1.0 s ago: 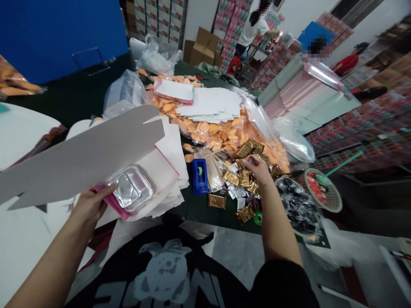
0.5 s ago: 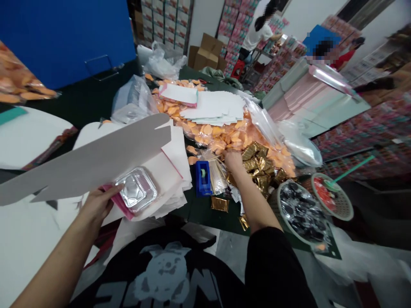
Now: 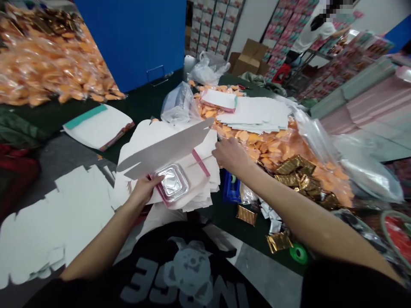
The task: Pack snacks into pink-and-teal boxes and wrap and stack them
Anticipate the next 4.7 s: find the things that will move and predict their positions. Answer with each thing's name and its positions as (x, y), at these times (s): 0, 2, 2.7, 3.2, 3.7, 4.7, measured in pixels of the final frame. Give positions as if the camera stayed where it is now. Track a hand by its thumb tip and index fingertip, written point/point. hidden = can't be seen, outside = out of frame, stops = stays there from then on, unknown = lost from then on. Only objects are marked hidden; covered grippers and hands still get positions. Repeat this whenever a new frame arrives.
pink-and-teal snack box: hidden (170, 164) (166, 176) (171, 179) (167, 160) (165, 155)
foil tray: hidden (162, 172) (161, 190) hidden hidden hidden
gold snack packet: hidden (183, 171) (184, 187) hidden hidden hidden
right hand: (218, 153)/(218, 155) (201, 136)/(198, 132) (199, 169)/(190, 163) (205, 172)/(193, 169) (206, 144)/(201, 140) (194, 156)/(191, 146)

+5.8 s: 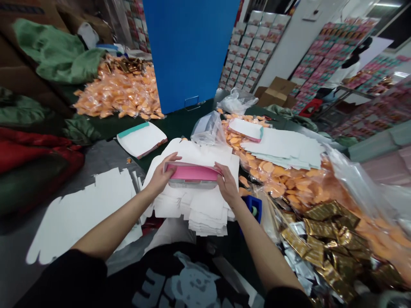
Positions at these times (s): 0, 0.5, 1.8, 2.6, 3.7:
pink-and-teal snack box: (194, 175) (191, 176) (210, 174) (209, 174) (208, 170)
left hand: (176, 166)/(178, 159) (175, 187)/(178, 172) (207, 181)/(209, 169) (208, 180)/(208, 169) (215, 175)/(218, 170)
right hand: (218, 175)/(213, 165) (215, 182)/(211, 171) (256, 230)/(254, 228) (253, 239)/(248, 243) (219, 173)/(216, 176)

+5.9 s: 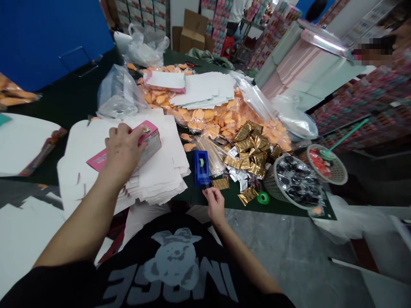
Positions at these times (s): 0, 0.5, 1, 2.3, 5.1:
pink-and-teal snack box: (128, 149) (134, 149) (128, 148) (136, 175) hidden
left hand: (146, 141)/(143, 131) (129, 156)/(124, 138) (122, 162)/(114, 148) (104, 191)/(98, 181) (123, 179)/(115, 162)
right hand: (209, 189)/(208, 193) (191, 192)/(192, 196) (121, 159)/(127, 164) (162, 155)/(165, 145) (214, 112)/(215, 115)

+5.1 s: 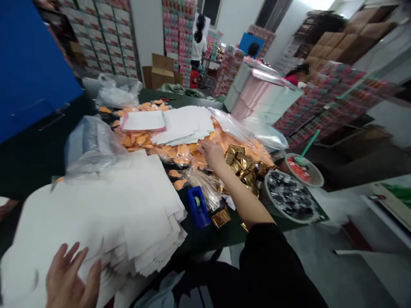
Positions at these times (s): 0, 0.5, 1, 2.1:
flat white box blank: (93, 214) (93, 214) (115, 215) (135, 233)
left hand: (107, 259)/(95, 243) (152, 244)/(154, 228) (162, 250)/(164, 237) (92, 262)/(122, 241)
right hand: (199, 147)/(200, 149) (238, 161)/(236, 161) (172, 247)/(159, 232) (188, 281)/(173, 265)

